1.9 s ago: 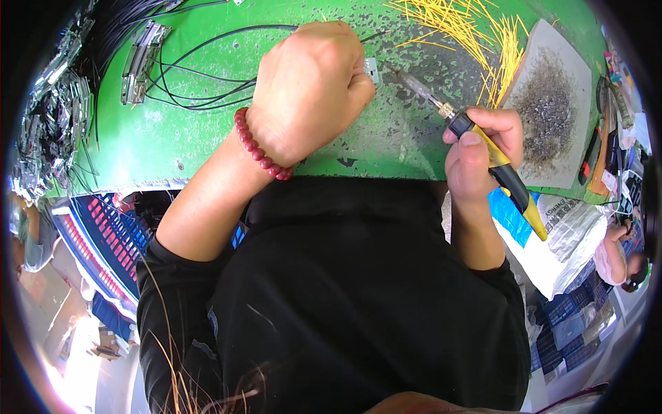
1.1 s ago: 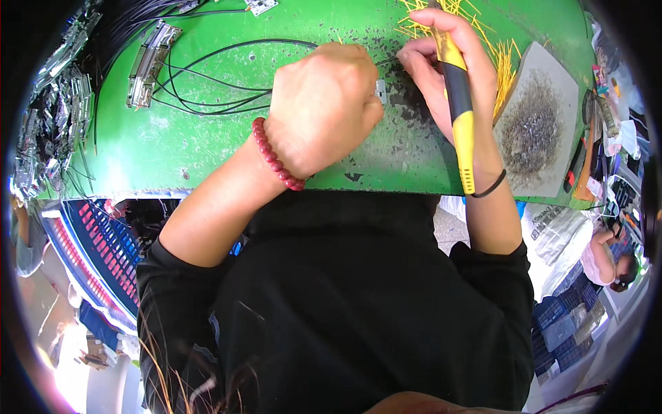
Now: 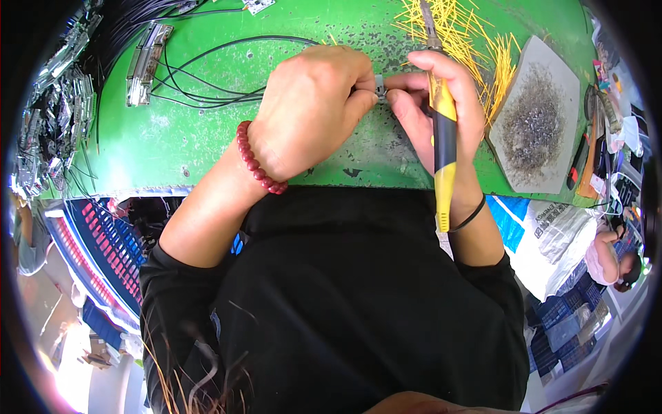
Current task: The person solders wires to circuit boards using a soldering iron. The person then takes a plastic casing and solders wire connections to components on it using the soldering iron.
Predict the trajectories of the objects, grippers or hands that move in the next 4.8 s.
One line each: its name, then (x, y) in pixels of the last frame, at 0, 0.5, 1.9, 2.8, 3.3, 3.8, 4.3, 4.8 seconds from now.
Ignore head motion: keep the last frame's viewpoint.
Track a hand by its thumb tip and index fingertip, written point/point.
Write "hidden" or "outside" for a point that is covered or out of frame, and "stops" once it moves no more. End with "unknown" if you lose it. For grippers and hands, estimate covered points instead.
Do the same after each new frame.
yellow and black soldering iron: (443, 116) (476, 138) (471, 154) (471, 153) (469, 152) (469, 152) (474, 151) (476, 149)
left hand: (363, 93)/(359, 84) (353, 86)/(350, 84) (361, 86)/(349, 86) (354, 85)/(348, 83) (354, 86)/(348, 84) (358, 87)/(352, 85) (354, 88)/(348, 84) (352, 85)/(348, 81)
right hand: (395, 90)/(406, 60) (444, 112)/(444, 72) (450, 143)/(459, 126) (451, 142)/(460, 124) (442, 142)/(453, 125) (441, 143)/(452, 125) (454, 140)/(462, 124) (451, 134)/(461, 121)

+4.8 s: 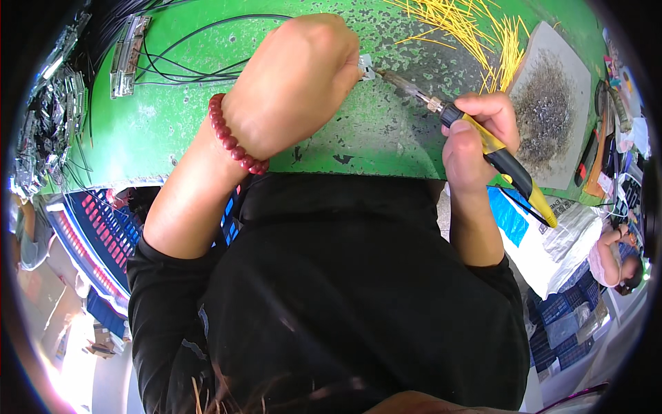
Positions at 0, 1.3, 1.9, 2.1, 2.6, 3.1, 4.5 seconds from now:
yellow and black soldering iron: (479, 136) (481, 134) (477, 132) (486, 132) (472, 106) (486, 116) (520, 22)
small white circuit board: (365, 67) (365, 68) (372, 79) (378, 78) (378, 78) (378, 78) hidden
left hand: (343, 66)/(338, 61) (343, 67)/(336, 63) (351, 85)/(346, 79) (317, 5)/outside unknown
right hand: (451, 119)/(463, 104) (461, 119)/(471, 104) (446, 96)/(441, 80) (458, 95)/(460, 84) (446, 86)/(450, 76) (462, 89)/(465, 75) outside

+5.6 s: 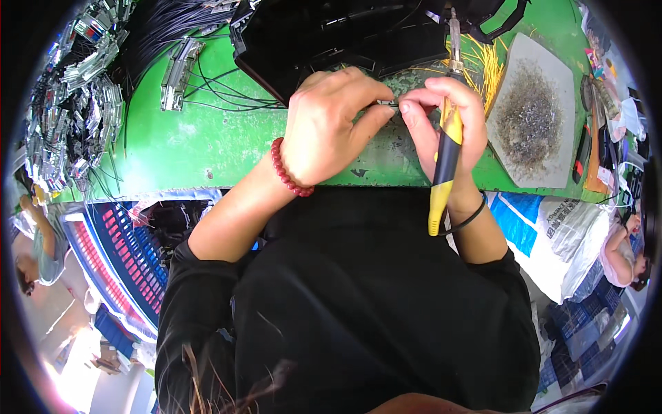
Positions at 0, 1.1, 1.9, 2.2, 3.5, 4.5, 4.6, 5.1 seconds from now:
yellow and black soldering iron: (451, 126) (453, 140) (444, 120) (444, 116) (422, 124) (566, 165) (567, 164) (562, 172)
left hand: (387, 109)/(381, 103) (383, 104)/(377, 100) (383, 109)/(377, 105) (379, 107)/(375, 103) (368, 107)/(370, 102) stops
right hand: (403, 105)/(427, 80) (413, 119)/(427, 107) (395, 113)/(416, 78) (393, 111)/(415, 74) (392, 121)/(396, 85) (560, 141)/(564, 141) (560, 139)/(563, 139) (556, 151)/(560, 148)

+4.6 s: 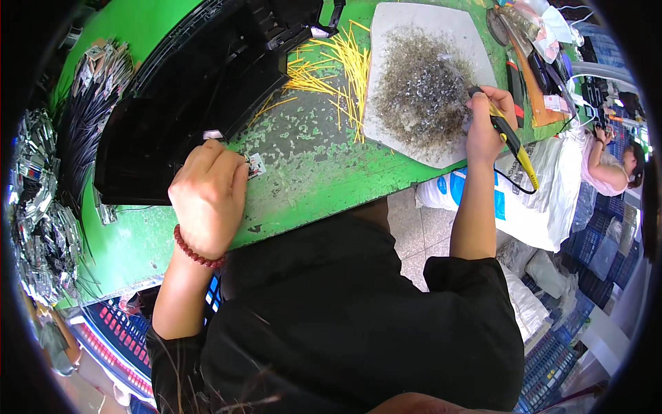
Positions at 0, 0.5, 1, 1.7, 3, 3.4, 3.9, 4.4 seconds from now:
yellow and black soldering iron: (494, 115) (488, 128) (356, 175) (350, 176) (351, 171) (348, 169) (351, 171) (346, 179)
right hand: (476, 92)/(480, 89) (471, 109)/(476, 102) (324, 176)/(334, 156) (318, 178)/(326, 156) (321, 175)/(330, 152) (320, 171)/(328, 142) (325, 176)/(329, 151) (317, 181)/(317, 160)

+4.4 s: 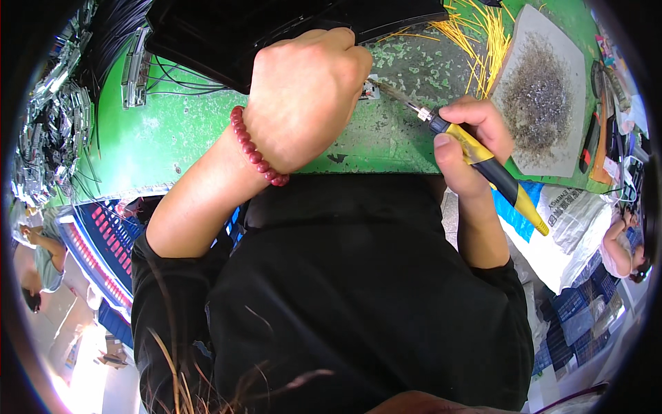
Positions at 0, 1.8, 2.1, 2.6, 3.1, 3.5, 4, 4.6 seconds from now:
yellow and black soldering iron: (468, 147) (480, 142) (476, 139) (477, 143) (463, 148) (411, 131) (409, 133) (480, 155)
right hand: (434, 134)/(446, 114) (449, 128)/(464, 111) (442, 127)/(457, 108) (443, 131)/(460, 112) (428, 133)/(442, 110) (398, 131)/(375, 124) (391, 132)/(372, 120) (447, 161)/(463, 90)

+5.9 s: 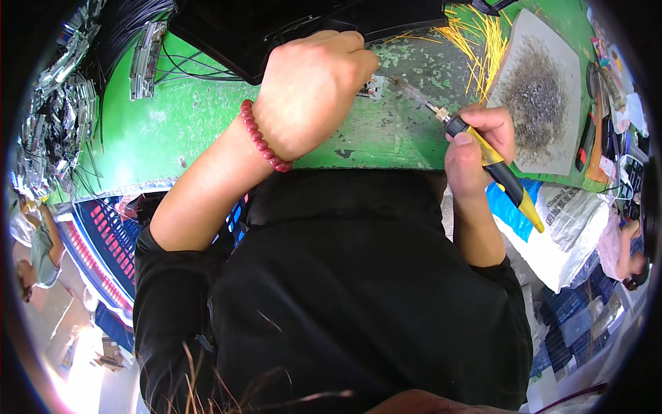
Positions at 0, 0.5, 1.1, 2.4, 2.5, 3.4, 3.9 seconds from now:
yellow and black soldering iron: (477, 145) (474, 135) (457, 101) (437, 114) (452, 119) (489, 124) (471, 128)
small white circuit board: (372, 88) (377, 85) (400, 82) (408, 69) stops
thin black wires: (199, 69) (199, 69) (199, 69) (202, 81) (205, 81) (216, 82) (215, 83)
left hand: (356, 76)/(358, 71) (360, 75)/(359, 72) (376, 87)/(378, 77) (382, 108)/(394, 99) (382, 103)/(389, 95) (400, 110)/(395, 107) (397, 114)/(391, 111)
right hand: (456, 134)/(467, 117) (440, 101)/(451, 83) (416, 77)/(437, 61) (416, 101)/(415, 87) (424, 101)/(428, 88) (424, 126)/(461, 86) (417, 116)/(443, 93)

